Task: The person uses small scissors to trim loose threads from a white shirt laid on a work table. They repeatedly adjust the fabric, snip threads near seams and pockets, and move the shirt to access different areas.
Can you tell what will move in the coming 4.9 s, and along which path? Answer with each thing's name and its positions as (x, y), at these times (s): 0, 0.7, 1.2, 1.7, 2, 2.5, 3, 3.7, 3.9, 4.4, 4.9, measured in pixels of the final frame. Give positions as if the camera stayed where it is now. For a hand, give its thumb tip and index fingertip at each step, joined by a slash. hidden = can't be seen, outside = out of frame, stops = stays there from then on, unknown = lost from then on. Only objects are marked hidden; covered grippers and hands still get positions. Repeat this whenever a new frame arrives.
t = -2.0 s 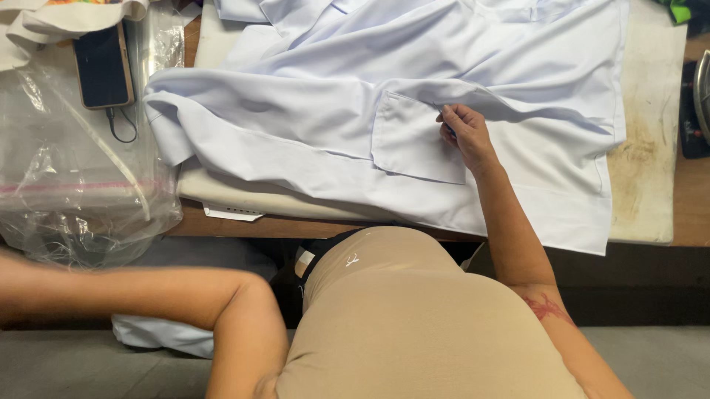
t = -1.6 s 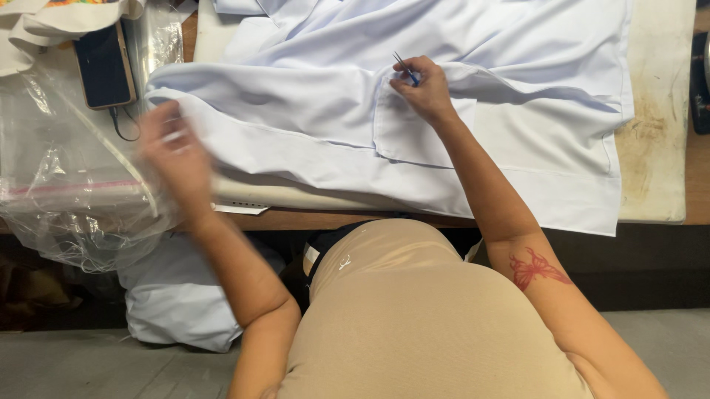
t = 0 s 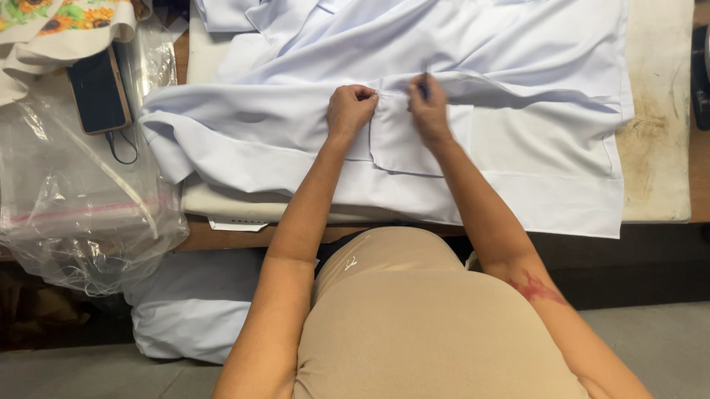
small blue thread scissors: (425, 86) (401, 98) (399, 98) (398, 98) (396, 96) (395, 94) (406, 89) (413, 80) (412, 71) (407, 140) (414, 124)
left hand: (376, 96)/(374, 95) (374, 91)/(375, 95) (375, 93)/(377, 99) (374, 93)/(376, 99) (373, 90)/(375, 95) (373, 90)/(374, 94) (378, 97)/(375, 94) (206, 85)/(220, 102) (345, 145)/(345, 133) (379, 131)/(377, 124) (388, 133)/(380, 117)
right hand: (412, 85)/(415, 87) (392, 93)/(403, 97) (388, 99)/(401, 101) (389, 101)/(401, 101) (388, 99)/(400, 97) (388, 98)/(401, 98) (396, 88)/(406, 92) (408, 77)/(413, 84) (413, 69)/(415, 78) (387, 146)/(388, 127) (400, 121)/(398, 124)

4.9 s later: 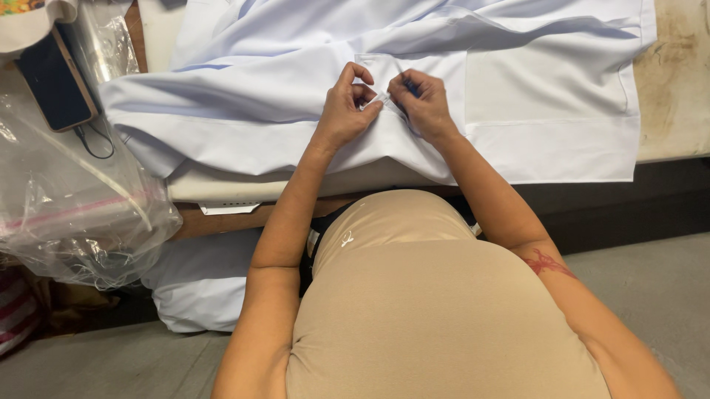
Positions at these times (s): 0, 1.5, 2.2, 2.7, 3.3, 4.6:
small blue thread scissors: (408, 86) (413, 86) (418, 61) (394, 108) (389, 108) (395, 102)
left hand: (380, 101)/(368, 84) (385, 98)/(379, 88) (372, 114)/(385, 104) (374, 111)/(383, 97) (371, 110)/(379, 92) (356, 36)/outside
right hand: (393, 86)/(391, 89) (394, 98)/(394, 89) (422, 63)/(411, 80) (393, 101)/(399, 123) (389, 101)/(394, 122) (375, 114)/(378, 116)

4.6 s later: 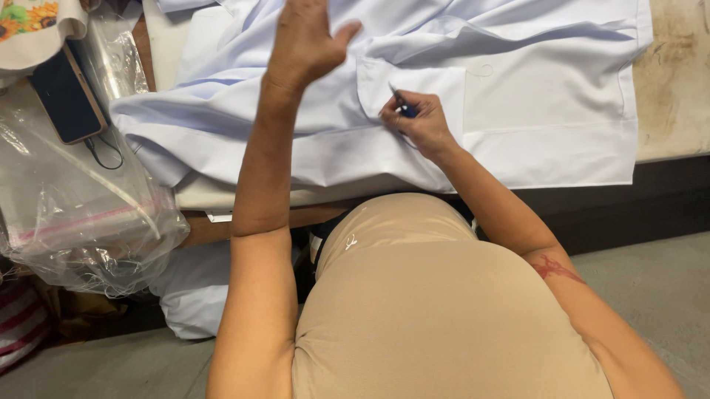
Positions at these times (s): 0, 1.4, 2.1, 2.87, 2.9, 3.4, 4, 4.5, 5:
white shirt with pocket: (366, 49) (368, 36) (381, 37) (360, 49) (360, 50) (357, 50) (367, 46) (390, 41) (387, 30)
small blue thread scissors: (403, 103) (408, 102) (402, 117) (398, 128) (397, 128) (404, 127) (406, 122) (433, 124) (454, 81)
left hand: (363, 39)/outside (380, 96)/(379, 96) (392, 132)/(395, 133) (381, 141)/(371, 139) (381, 140)/(370, 135) (373, 148)/(379, 144) (372, 148)/(386, 134) (388, 121)/(392, 92) (385, 116)/(398, 95)
right hand: (382, 115)/(386, 117) (398, 101)/(406, 103) (392, 126)/(395, 121) (392, 139)/(392, 139) (391, 140)/(391, 140) (393, 142)/(396, 150) (400, 120)/(392, 119) (407, 135)/(408, 119) (430, 92)/(429, 94)

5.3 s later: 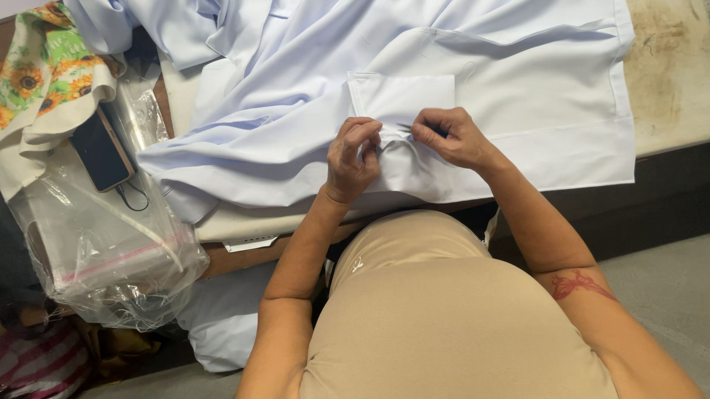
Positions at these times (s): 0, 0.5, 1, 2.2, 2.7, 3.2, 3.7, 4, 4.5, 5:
white shirt with pocket: (357, 64) (358, 63) (349, 70) (345, 62) (346, 62) (348, 56) (345, 63) stops
small blue thread scissors: (416, 130) (408, 133) (379, 112) (384, 124) (384, 122) (406, 113) (426, 78) (387, 118) (394, 110) (406, 89)
left hand: (370, 138)/(376, 124) (372, 140)/(376, 130) (361, 145)/(362, 141) (361, 132)/(355, 114) (362, 131)/(354, 112) (358, 126)/(351, 108) (354, 127)/(342, 109) (358, 129)/(347, 109) stops
right hand: (413, 129)/(415, 138) (403, 133)/(404, 138) (375, 121)/(371, 118) (375, 128)/(383, 125) (375, 129)/(381, 122) (384, 123)/(392, 107) (404, 97)/(409, 104) (368, 123)/(371, 117) (377, 117)/(386, 114) (386, 102)/(391, 112)

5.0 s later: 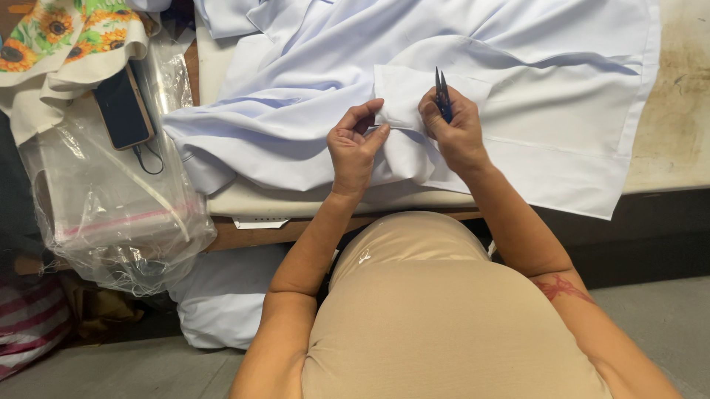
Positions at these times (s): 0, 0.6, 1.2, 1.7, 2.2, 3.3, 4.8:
white shirt with pocket: (384, 58) (382, 58) (380, 58) (384, 59) (387, 60) (397, 68) (388, 76)
small blue thread scissors: (442, 96) (426, 134) (419, 131) (420, 131) (457, 106) (491, 137) (520, 99)
left hand: (389, 128)/(381, 104) (386, 128)/(380, 104) (388, 127)/(380, 103) (390, 129)/(383, 106) (367, 134)/(366, 112) (295, 95)/(299, 86) (376, 150)/(409, 121)
right hand: (420, 106)/(422, 117) (413, 134)/(423, 136) (408, 133)/(420, 131) (409, 130)/(419, 130) (453, 111)/(451, 117) (465, 132)/(471, 129) (505, 110)/(506, 117)

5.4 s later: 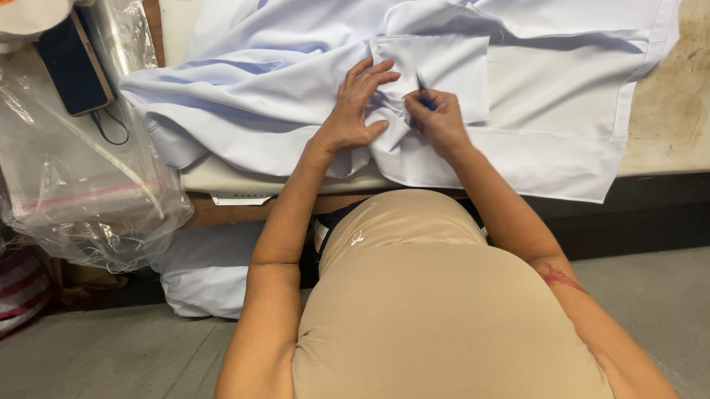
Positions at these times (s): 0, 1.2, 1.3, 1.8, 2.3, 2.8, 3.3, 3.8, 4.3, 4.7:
white shirt with pocket: (379, 33) (390, 45) (390, 46) (395, 46) (391, 47) (383, 48) (385, 47) (382, 43) (383, 37) (383, 37)
small blue thread scissors: (425, 95) (454, 86) (455, 89) (441, 113) (429, 104) (423, 86) (435, 109) (419, 110) (438, 101) (439, 104)
left hand: (385, 128)/(396, 76) (408, 116)/(408, 96) (408, 114)/(408, 95) (412, 115)/(410, 100) (408, 115)/(404, 108) (402, 119)/(401, 111) (392, 115)/(401, 97) (392, 115)/(402, 98) (357, 97)/(359, 77) (357, 88)/(352, 65)
right hand: (406, 102)/(403, 102) (434, 91)/(433, 91) (443, 94)/(443, 94) (429, 112)/(437, 109) (415, 110)/(417, 106) (416, 95)/(415, 98) (423, 104)/(436, 106) (407, 108)/(424, 109) (432, 98)/(436, 105) (448, 87)/(434, 110)

